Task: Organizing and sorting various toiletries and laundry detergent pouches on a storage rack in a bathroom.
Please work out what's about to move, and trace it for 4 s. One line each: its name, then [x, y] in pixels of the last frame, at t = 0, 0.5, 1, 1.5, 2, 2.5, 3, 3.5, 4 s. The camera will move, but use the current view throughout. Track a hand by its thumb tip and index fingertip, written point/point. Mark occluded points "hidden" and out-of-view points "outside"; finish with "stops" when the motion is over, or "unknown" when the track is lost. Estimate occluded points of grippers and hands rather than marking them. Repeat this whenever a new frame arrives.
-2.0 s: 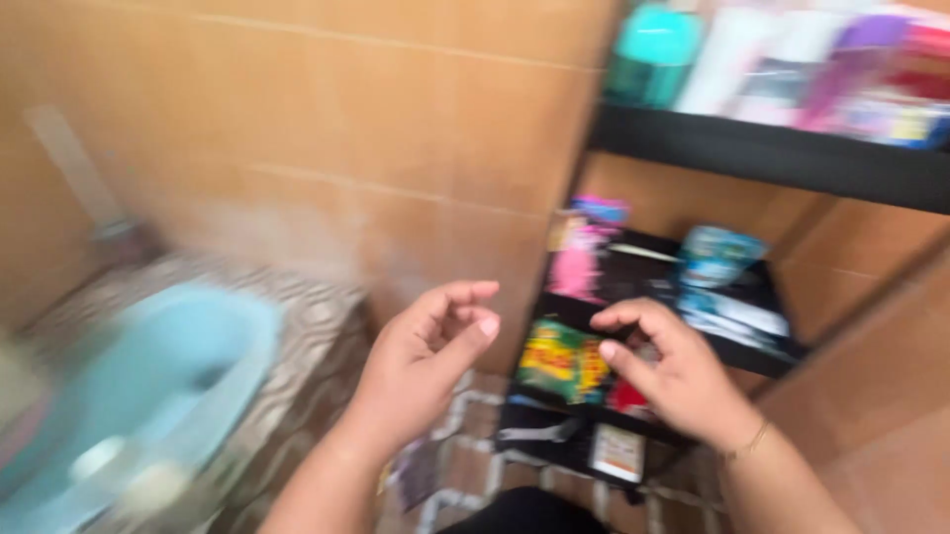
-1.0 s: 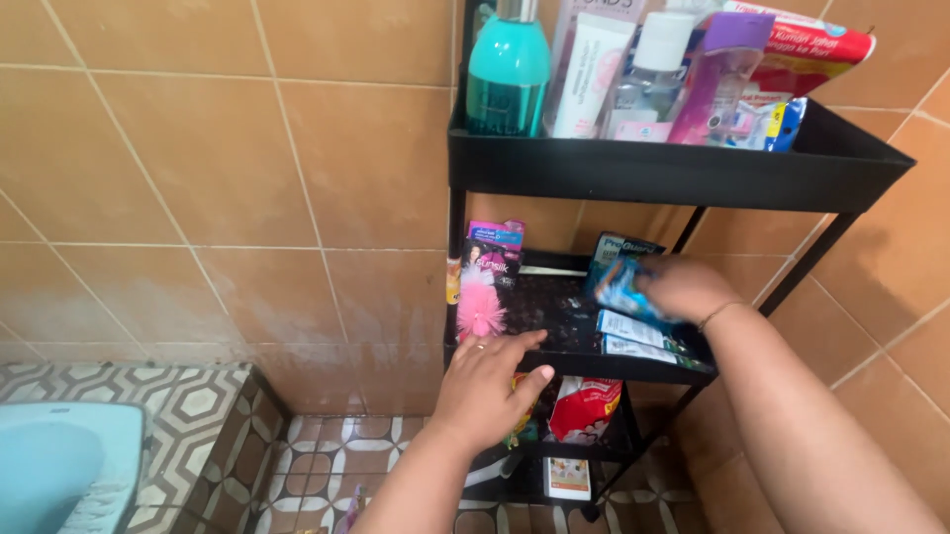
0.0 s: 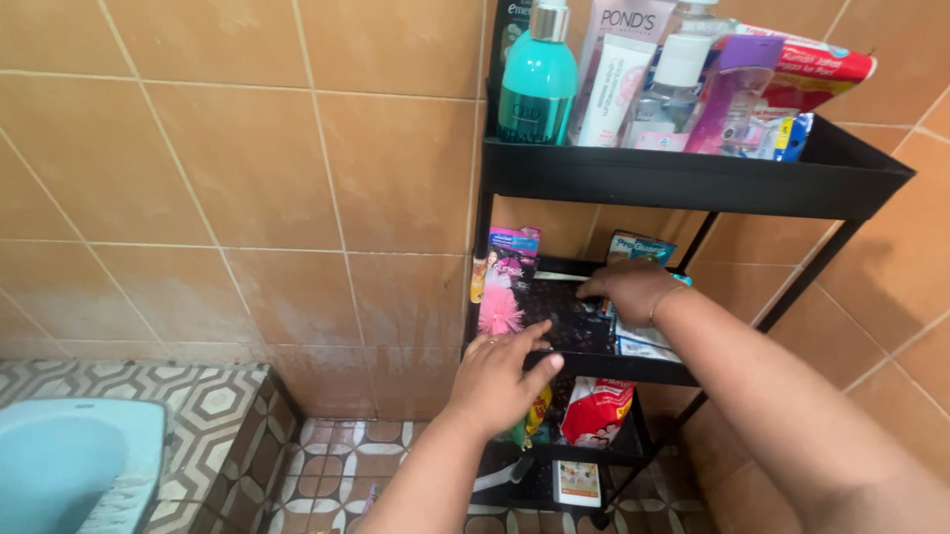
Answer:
blue ProGuard pouch: [671, 285] [675, 275] [672, 285] [697, 271] stops
blue ProGuard pouch: [638, 332] [638, 332] [638, 332] [636, 324] [648, 304] [607, 294] [612, 283] [617, 282] [630, 284]
left hand: [557, 361]/[545, 324] [555, 348]/[536, 311] stops
right hand: [625, 306]/[577, 292] [677, 240]/[666, 239] [681, 249]/[673, 248] [656, 348]/[638, 311] [667, 288]/[640, 252] [625, 307]/[599, 283] [633, 264]/[598, 234] [642, 267]/[613, 231] [668, 382]/[648, 324]

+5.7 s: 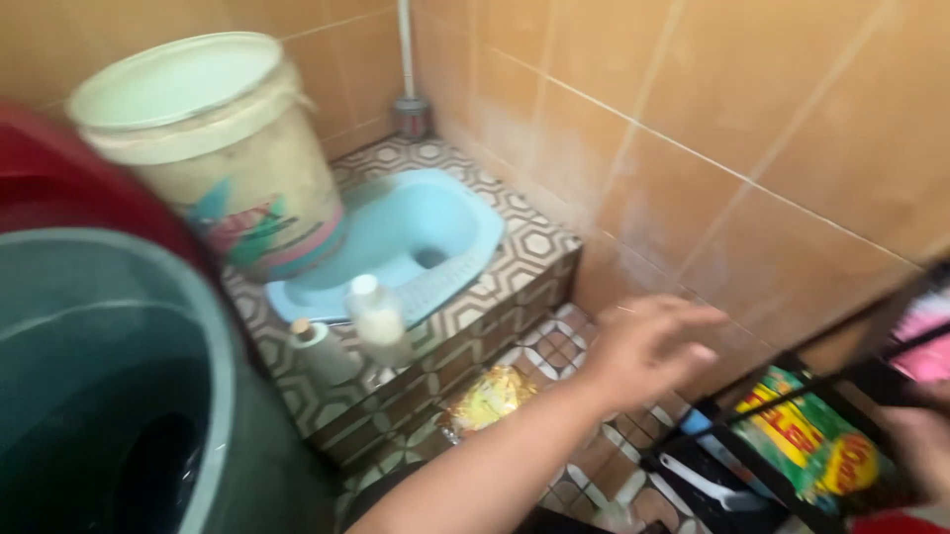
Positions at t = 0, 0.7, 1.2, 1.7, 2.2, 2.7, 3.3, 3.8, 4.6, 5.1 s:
large translucent soap bottle: [378, 322] [374, 310] [518, 335] [932, 407] outside outside outside outside outside outside
white bottle with gold cap: [322, 353] [322, 353] [322, 353] [322, 353] [322, 353] [322, 353] [322, 353] [311, 372] [667, 337] [828, 420]
left hand: [711, 356]/[713, 321] [401, 302]/[334, 302] unknown
right hand: [869, 431]/[874, 404] [615, 383]/[623, 346] [630, 403]/[639, 353] [798, 425]/[919, 365] outside outside [914, 410]/outside [701, 398]/[744, 358] outside outside

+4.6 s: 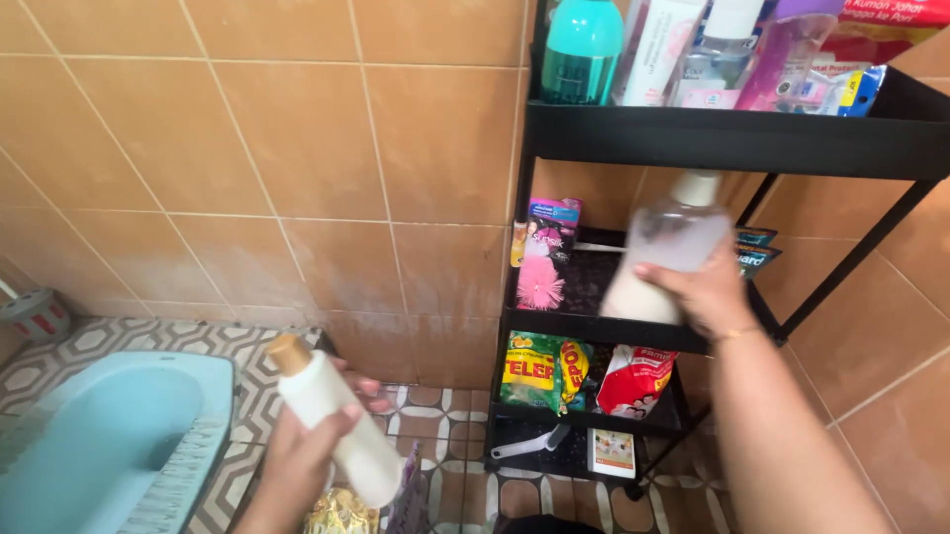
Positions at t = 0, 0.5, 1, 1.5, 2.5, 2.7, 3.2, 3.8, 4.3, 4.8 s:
large translucent soap bottle: [668, 252] [640, 242] [668, 219] [668, 219] [668, 219] [668, 219] [668, 219] [668, 219] [648, 231] [653, 250]
white bottle with gold cap: [338, 420] [462, 401] [530, 381] [612, 270] [601, 263] [615, 262] [590, 257] stops
left hand: [347, 414]/[342, 367] [491, 409]/[478, 361] [546, 378]/[521, 290] [539, 351]/[505, 297] [523, 394]/[512, 346] [520, 399]/[510, 349] [516, 400]/[507, 352] [520, 404]/[512, 360] [527, 415]/[519, 369] [514, 391]/[509, 346]
right hand: [638, 269]/[687, 211] [594, 252]/[666, 205] [563, 362]/[567, 302] [600, 284]/[622, 248] [597, 269]/[625, 230] [607, 269]/[643, 229] [596, 260]/[617, 217] [647, 240]/[722, 207] [609, 265]/[671, 220] [640, 277]/[658, 223]

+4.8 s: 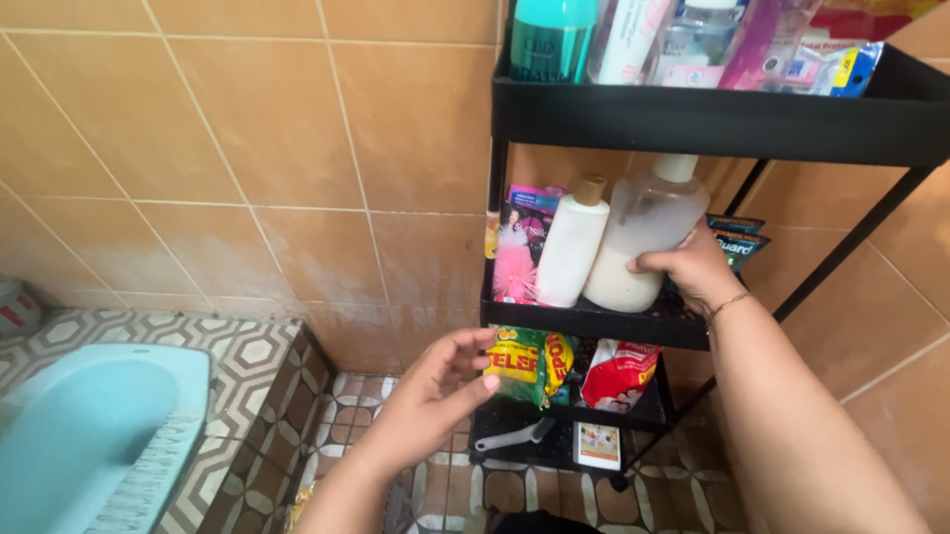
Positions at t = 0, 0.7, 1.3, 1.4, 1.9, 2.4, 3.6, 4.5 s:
blue ProGuard pouch: [738, 251] [738, 251] [696, 274] [697, 267] [707, 271] [732, 264] stops
red Nuvo refill pouch: [619, 374] [619, 374] [619, 374] [619, 374] [619, 374] [625, 370] [397, 434] outside
bunch of green and yellow detergent packets: [530, 365] [530, 365] [530, 365] [530, 365] [530, 365] [530, 365] [530, 365] [558, 344]
left hand: [495, 384]/[491, 336] [466, 383]/[464, 351] [441, 386]/[438, 354] [438, 388]/[437, 356] [433, 393]/[432, 362] [457, 414]/[456, 385] [354, 413]/[360, 403] outside
right hand: [634, 264]/[656, 205] [720, 301]/[706, 290] [727, 238]/[716, 228] [713, 233]/[708, 216] [735, 259]/[729, 224] [638, 365]/[657, 348] [436, 416]/[430, 391] [570, 328]/[614, 337]

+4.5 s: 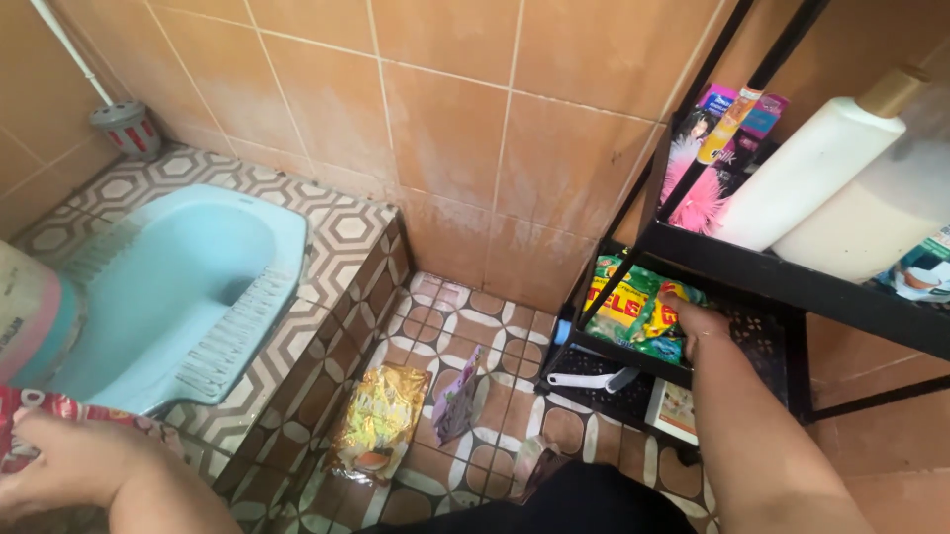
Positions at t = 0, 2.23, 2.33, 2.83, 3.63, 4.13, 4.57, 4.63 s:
red Nuvo refill pouch: [67, 427] [82, 448] stops
bunch of green and yellow detergent packets: [641, 309] [429, 282] [417, 286] [338, 324] [466, 347] [495, 355] [516, 353] [519, 352]
black water dipper: hidden outside outside outside outside [87, 219] [431, 297] [446, 311]
left hand: [35, 426]/[3, 462] outside outside outside outside [32, 282]/[76, 321] [401, 337]/[386, 364] [417, 352]/[397, 378]
right hand: [660, 295]/[705, 317] [453, 233]/[453, 237] [445, 237]/[444, 235] [387, 261]/[398, 226] [462, 292]/[473, 256] [487, 318]/[503, 288] [497, 321]/[511, 299] [505, 319]/[519, 297]

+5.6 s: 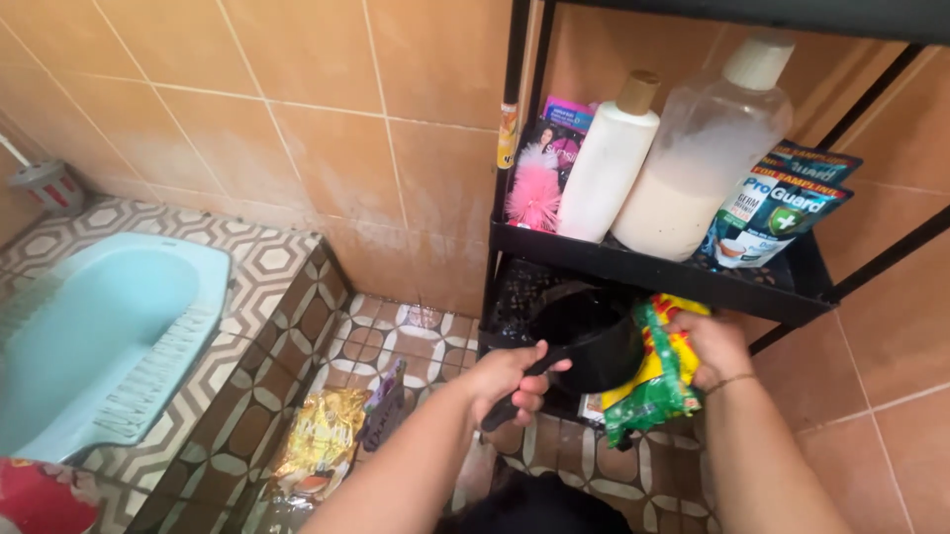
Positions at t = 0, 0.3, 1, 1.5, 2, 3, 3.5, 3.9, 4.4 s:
black water dipper: [585, 338] [579, 326] [487, 361] [377, 340] [390, 337] [453, 289] [436, 257] [405, 284] [410, 291]
left hand: [542, 345]/[564, 370] [537, 329]/[557, 347] [436, 396]/[448, 420] [351, 392]/[369, 406] [356, 392]/[374, 405] [447, 352]/[428, 346] [433, 332]/[420, 322] [402, 352]/[404, 356] [404, 359]/[403, 365]
right hand: [667, 322]/[664, 314] [680, 313]/[668, 314] [553, 351]/[551, 319] [522, 326]/[538, 291] [552, 262]/[559, 258] [529, 288]/[522, 292] [549, 341]/[553, 310] [534, 321]/[550, 292] [533, 352]/[546, 306]

